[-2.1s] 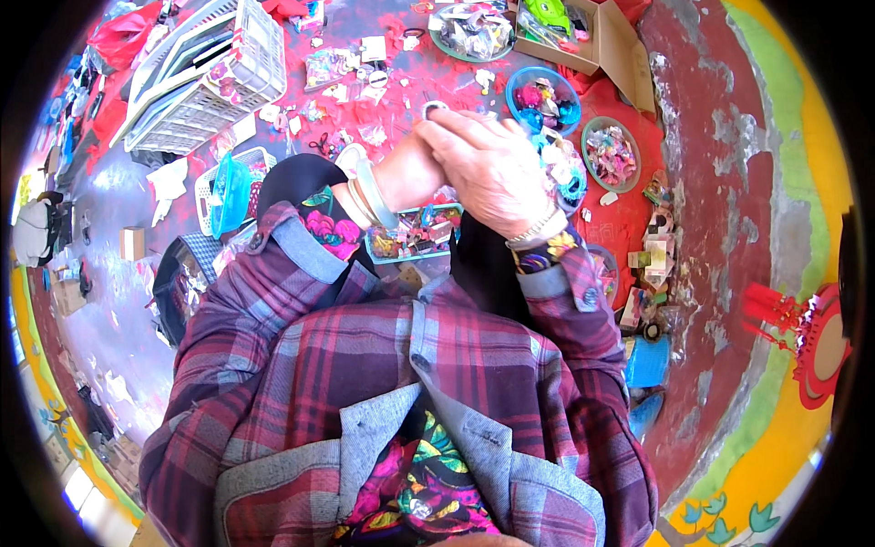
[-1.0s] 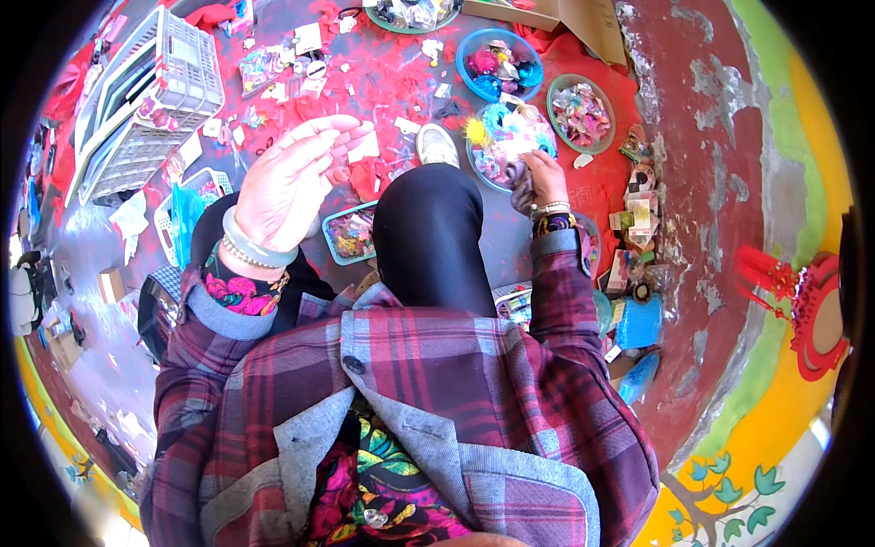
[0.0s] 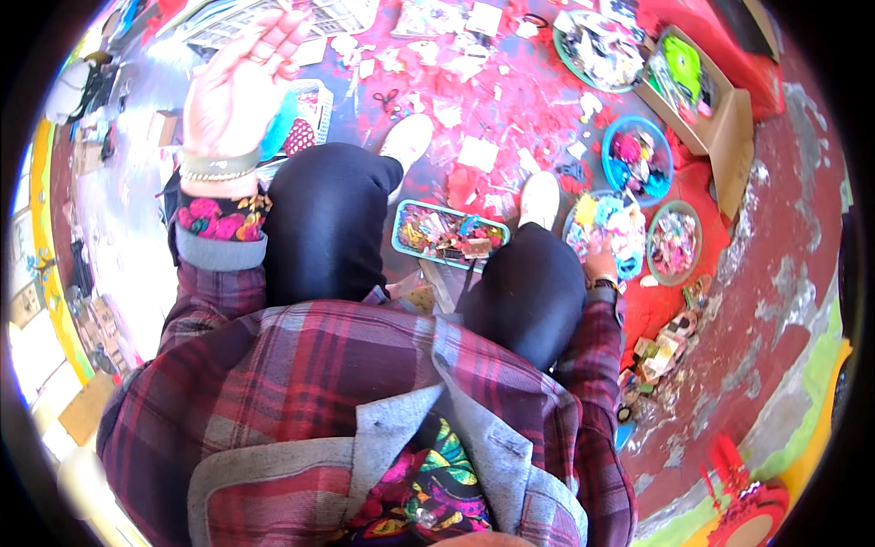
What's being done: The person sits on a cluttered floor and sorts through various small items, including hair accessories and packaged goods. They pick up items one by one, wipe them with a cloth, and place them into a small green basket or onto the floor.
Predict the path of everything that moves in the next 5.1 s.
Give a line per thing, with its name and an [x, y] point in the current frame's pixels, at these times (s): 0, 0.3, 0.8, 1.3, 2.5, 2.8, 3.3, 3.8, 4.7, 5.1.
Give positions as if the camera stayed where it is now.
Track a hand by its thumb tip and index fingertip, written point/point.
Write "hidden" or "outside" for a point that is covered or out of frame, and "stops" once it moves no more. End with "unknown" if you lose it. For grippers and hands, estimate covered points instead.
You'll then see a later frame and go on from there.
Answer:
mauve wiping cloth: [609, 274] [624, 267] [580, 204] [591, 205] [599, 211] [594, 209] [594, 211] [592, 202] [586, 185] [565, 162]
black hair tie: [387, 100] [387, 100] [387, 100] [387, 100] [379, 103] hidden hidden hidden [451, 59] [479, 84]
small carded hair accessory: hidden hidden hidden hidden hidden hidden hidden [402, 115] [463, 48] [570, 96]
left hand: [247, 41]/[277, 18] [367, 77]/[373, 75] [400, 110]/[401, 108] [379, 105]/[385, 95] [391, 96]/[393, 90] [410, 117]/[412, 109] [414, 113]/[424, 106] [400, 121]/[402, 104] [455, 74]/[459, 57] [531, 105]/[571, 99]
right hand: [587, 255]/[609, 232] [642, 240]/[642, 226] [602, 167]/[596, 157] [607, 170]/[602, 162] [613, 174]/[605, 166] [607, 174]/[600, 169] [607, 176]/[600, 171] unknown

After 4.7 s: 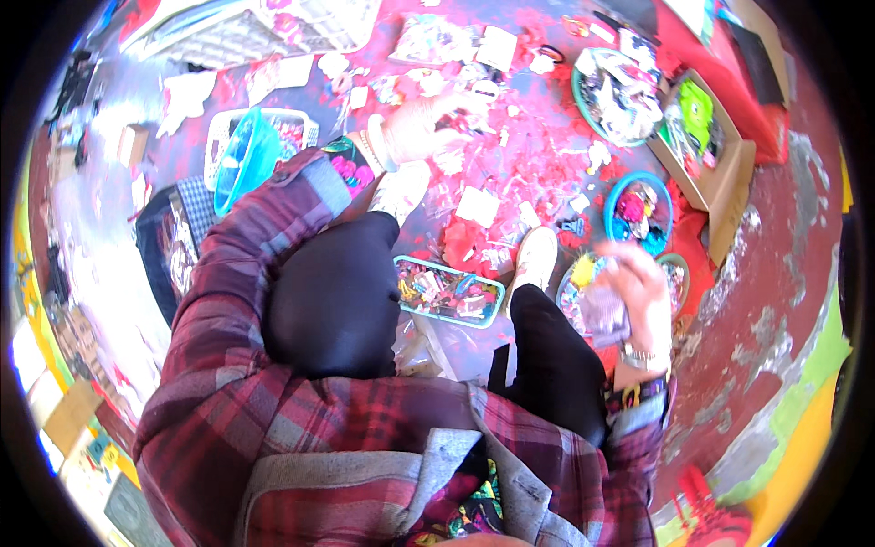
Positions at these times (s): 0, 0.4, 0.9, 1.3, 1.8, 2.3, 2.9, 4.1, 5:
mauve wiping cloth: [604, 312] [591, 296] [625, 308] [657, 303] [537, 167] [568, 202] [536, 233] [597, 282] [565, 276]
black hair tie: [468, 126] [487, 160] [511, 207] [517, 171] [513, 186] [508, 204] [496, 239] hidden hidden
small carded hair accessory: [479, 104] [612, 223] [630, 271] hidden hidden hidden hidden hidden hidden
left hand: [465, 136]/[474, 116] [565, 221]/[617, 236] [536, 199]/[544, 193] [527, 185]/[537, 173] [537, 192]/[549, 185] [519, 187]/[533, 198] [523, 227]/[519, 243] [352, 86]/[354, 82] [367, 124]/[347, 125]
right hand: [610, 269]/[601, 255] [615, 249]/[603, 212] [646, 287]/[642, 280] [675, 297]/[669, 283] [536, 212]/[551, 174] [587, 180]/[573, 166] [538, 199]/[543, 202] [613, 247]/[601, 246] [576, 229]/[564, 234]

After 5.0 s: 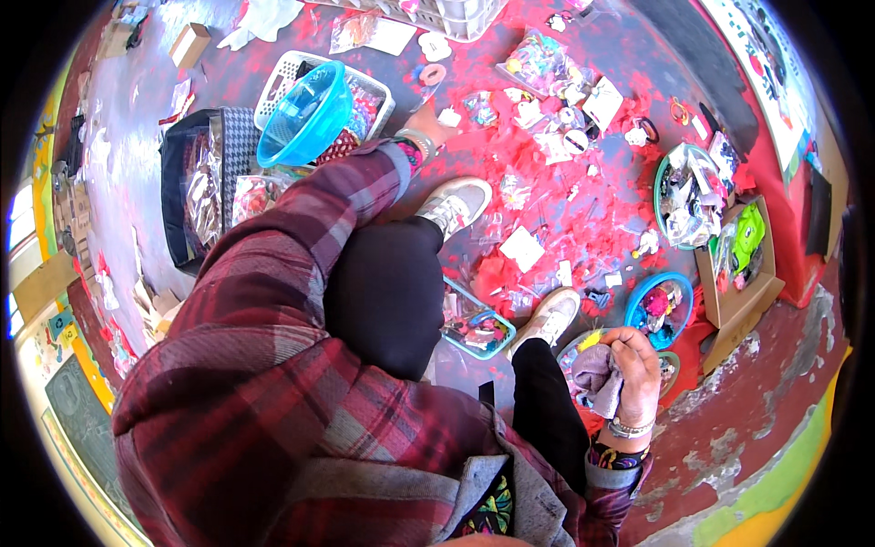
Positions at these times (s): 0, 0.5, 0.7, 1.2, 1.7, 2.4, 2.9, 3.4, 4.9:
mauve wiping cloth: [593, 379] [581, 374] [586, 368] [599, 459] outside [417, 537] [422, 533] [465, 387] [468, 479]
black hair tie: hidden [447, 138] [497, 160] [608, 362] hidden hidden hidden hidden hidden
white packaging card: [479, 107] [474, 110] [544, 139] [634, 432] outside outside outside [481, 309] hidden
slim hair clip: hidden hidden hidden [625, 419] [539, 484] [424, 536] [424, 532] [465, 357] hidden
left hand: [451, 125]/[430, 117] [461, 116]/[461, 118] [528, 140]/[525, 144] [616, 406]/[620, 388] [470, 526]/outside outside/[445, 540] outside/[447, 539] [478, 291]/[474, 269] [482, 444]/[505, 440]
right hand: [621, 342]/[609, 342] [605, 346]/[595, 344] [607, 339]/[595, 339] [631, 437]/[651, 414] outside outside/[439, 536] [455, 544]/[438, 528] [479, 369]/[487, 362] [500, 473]/[499, 462]

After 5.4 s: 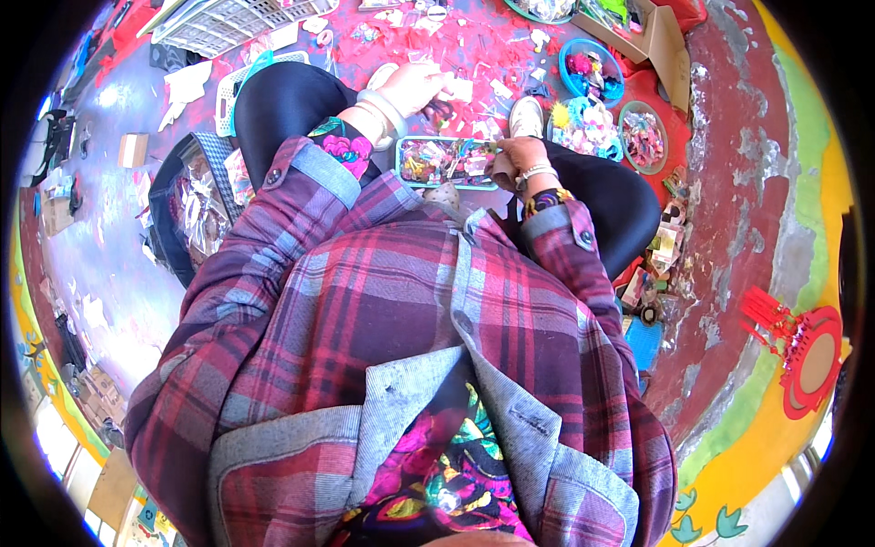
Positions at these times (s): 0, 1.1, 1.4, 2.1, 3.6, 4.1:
mauve wiping cloth: [503, 171] [532, 118] [562, 106] [552, 119] [570, 359] [540, 338]
black hair tie: hidden [486, 100] [463, 94] [482, 107] [583, 339] hidden
left hand: [459, 79]/[459, 92] [476, 91]/[492, 84] [469, 62]/[490, 67] [486, 93]/[483, 114] [498, 97]/[504, 96] [490, 100]/[492, 105]
right hand: [500, 149]/[508, 147] [546, 86]/[535, 86] [596, 94]/[591, 83] [582, 92]/[575, 87] [591, 347]/[589, 344] [554, 324]/[549, 323]

